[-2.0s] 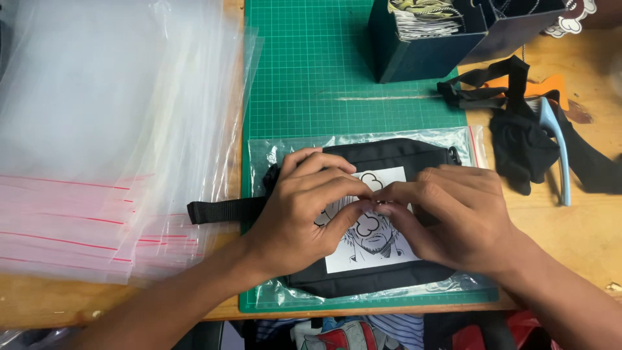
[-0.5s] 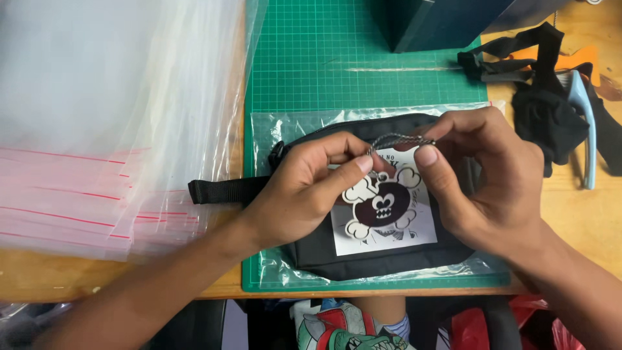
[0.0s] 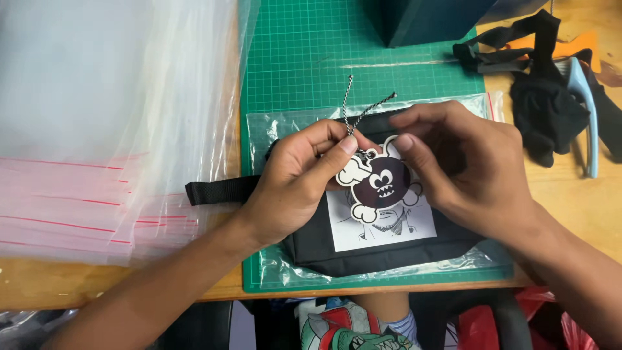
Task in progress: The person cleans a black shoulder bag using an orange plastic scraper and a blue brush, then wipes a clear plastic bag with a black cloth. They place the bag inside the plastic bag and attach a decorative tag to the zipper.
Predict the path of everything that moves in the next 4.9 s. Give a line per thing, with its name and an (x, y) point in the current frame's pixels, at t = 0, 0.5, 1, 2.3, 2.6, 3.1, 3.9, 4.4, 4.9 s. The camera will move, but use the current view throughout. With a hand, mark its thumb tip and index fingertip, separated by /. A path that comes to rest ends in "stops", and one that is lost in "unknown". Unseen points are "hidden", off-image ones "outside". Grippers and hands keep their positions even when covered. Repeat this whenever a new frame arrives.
skull-and-crossbones tag with cord: (380, 184) (381, 184) (389, 220) (396, 218) (396, 218) (396, 217) (566, 181) (557, 188) (550, 193)
black shoulder bag with portrait patch: (377, 196) (377, 196) (377, 196) (377, 196) (377, 196) (377, 196) (386, 193) (404, 200) (388, 200)
left hand: (353, 141)/(369, 150) (353, 143)/(370, 149) (384, 184)/(388, 195) (392, 188)/(400, 188) (392, 186)/(394, 196) (398, 188)/(397, 195) (455, 195)/(419, 151) (498, 180)/(455, 159) (470, 160)/(480, 149)
right hand: (400, 139)/(400, 123) (409, 137)/(396, 134) (388, 171)/(375, 145) (401, 167)/(395, 167) (404, 167)/(394, 168) (404, 171)/(398, 171) (491, 141)/(482, 139) (507, 160)/(486, 162) (496, 165)/(480, 165)

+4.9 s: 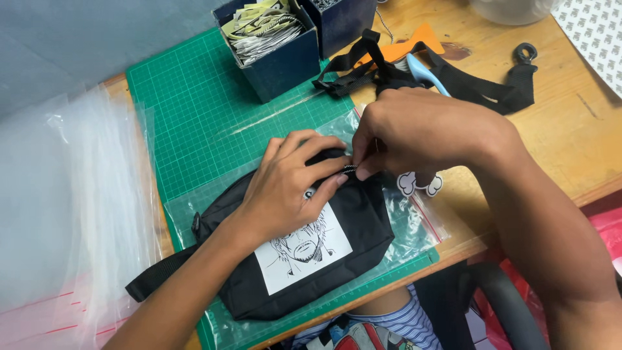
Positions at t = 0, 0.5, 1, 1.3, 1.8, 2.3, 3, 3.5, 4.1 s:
skull-and-crossbones tag with cord: (421, 179) (417, 185) (411, 189) (378, 165) (379, 161) (379, 160) (381, 159) (403, 182) (412, 187)
left hand: (343, 177)/(350, 164) (341, 177)/(337, 168) (344, 177)/(340, 165) (346, 176)/(339, 167) (346, 176)/(337, 167) (346, 173)/(337, 168) (341, 172)/(345, 154) (327, 150)/(327, 151) (338, 166)/(342, 170)
right hand: (369, 172)/(361, 175) (362, 172)/(356, 177) (356, 170)/(363, 172) (352, 177)/(364, 172) (357, 179)/(366, 173) (359, 176)/(361, 170) (360, 174)/(367, 171) (343, 156)/(341, 154) (352, 153)/(362, 155)

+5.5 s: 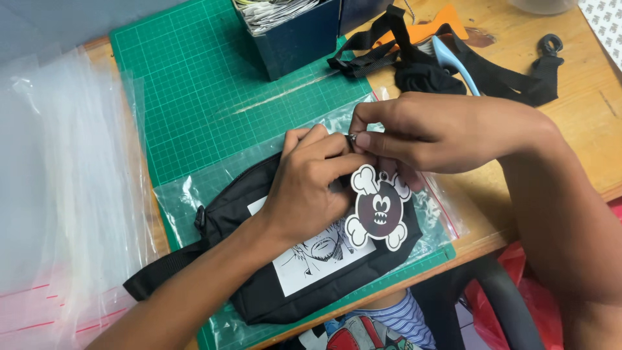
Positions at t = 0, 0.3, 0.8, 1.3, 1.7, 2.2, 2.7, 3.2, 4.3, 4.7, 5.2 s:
skull-and-crossbones tag with cord: (379, 208) (376, 202) (351, 162) (344, 130) (341, 101) (335, 76) (338, 79) (372, 75) (305, 83) (320, 79) (363, 87)
black shoulder bag with portrait patch: (313, 236) (312, 236) (313, 230) (314, 223) (316, 222) (314, 222) (315, 221) (313, 220) (307, 211) stops
left hand: (354, 171)/(374, 168) (370, 170)/(370, 171) (349, 153)/(349, 138) (340, 139)/(344, 127) (342, 117)/(341, 113) (342, 120)/(322, 81) (347, 119)/(353, 105) (339, 120)/(349, 106) (335, 122)/(340, 104) (340, 122)/(325, 107) (341, 123)/(330, 120)
right hand: (360, 147)/(371, 159) (359, 145)/(373, 162) (381, 144)/(401, 156) (368, 156)/(387, 148) (375, 148)/(368, 150) (370, 136)/(365, 133) (356, 136)/(352, 135) (352, 123)/(357, 124) (339, 100)/(341, 115) (342, 82)/(361, 99) (366, 111)/(373, 114)

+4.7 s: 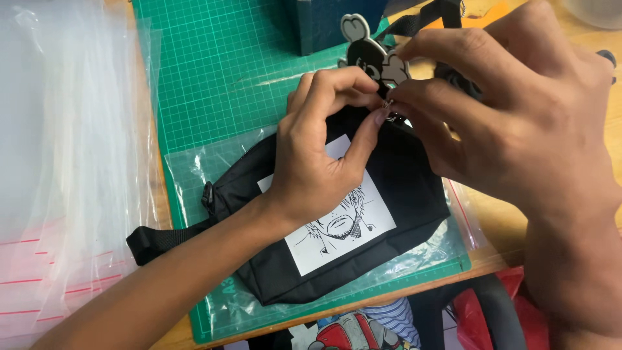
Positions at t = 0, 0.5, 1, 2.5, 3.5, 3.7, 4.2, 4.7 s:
skull-and-crossbones tag with cord: (369, 60) (411, 76) (405, 69) (417, 98) (430, 103) (432, 102) (433, 101) (440, 105)
black shoulder bag with portrait patch: (328, 204) (327, 204) (327, 205) (330, 212) (341, 208) stops
left hand: (382, 112)/(371, 92) (380, 113)/(371, 108) (377, 109)/(364, 102) (383, 125)/(383, 129) (397, 124)/(397, 124) (397, 126)/(399, 127) (404, 126)/(402, 127) (406, 135)/(404, 136)
right hand: (394, 67)/(410, 90) (405, 104)/(413, 109) (382, 102)/(392, 92) (417, 122)/(408, 118) (423, 114)/(411, 117) (420, 124)/(412, 122) (422, 134)/(420, 131) (420, 118)/(404, 122)

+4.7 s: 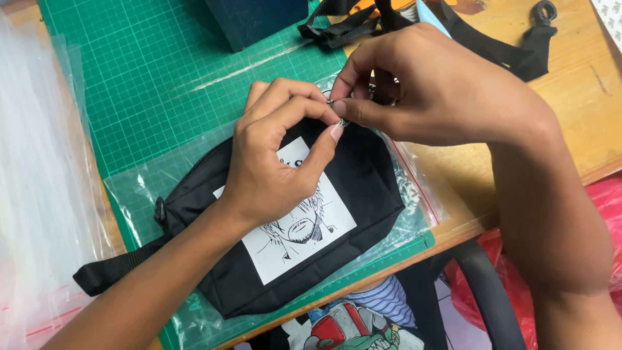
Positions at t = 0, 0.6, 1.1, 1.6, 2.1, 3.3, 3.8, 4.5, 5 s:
skull-and-crossbones tag with cord: (367, 87) (371, 97) (377, 102) (373, 108) (370, 117) (369, 110) (377, 106) stops
black shoulder bag with portrait patch: (287, 211) (284, 211) (282, 213) (283, 216) (279, 218) (277, 219) (279, 218) stops
left hand: (337, 124)/(335, 125) (329, 113)/(327, 116) (327, 116)/(323, 121) (330, 125)/(328, 127) (326, 123)/(321, 119) (330, 128)/(331, 124) (327, 127)/(334, 136) (346, 127)/(339, 125) (332, 122)/(335, 126)
right hand: (352, 103)/(338, 110) (347, 119)/(341, 118) (350, 120)/(348, 115) (359, 122)/(359, 129) (355, 119)/(367, 128) (350, 128)/(347, 125) (360, 120)/(357, 114) (359, 121)/(355, 118) (353, 127)/(353, 120)

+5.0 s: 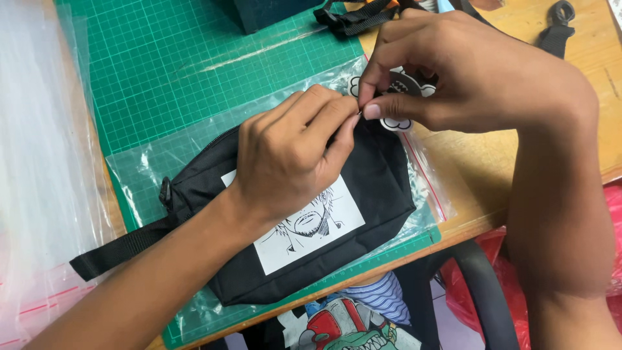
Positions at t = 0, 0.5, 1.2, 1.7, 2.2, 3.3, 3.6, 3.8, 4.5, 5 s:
skull-and-crossbones tag with cord: (399, 89) (397, 92) (392, 93) (391, 95) (389, 93) (414, 91) (410, 88) (408, 84) (414, 103) (408, 108)
left hand: (351, 107)/(353, 112) (349, 106)/(347, 112) (367, 116)/(353, 116) (349, 113)/(359, 111) (357, 109)/(360, 105) (342, 104)/(339, 119) (349, 109)/(339, 115) (361, 115)/(327, 130) (347, 111)/(327, 117) (346, 120)/(329, 119)
right hand: (369, 114)/(369, 108) (370, 119)/(370, 110) (377, 114)/(372, 113) (379, 117)/(371, 111) (380, 135)/(366, 111) (397, 116)/(389, 111) (392, 112)/(395, 112) (394, 106)/(388, 104) (362, 106)/(372, 82) (410, 9)/(445, 34)

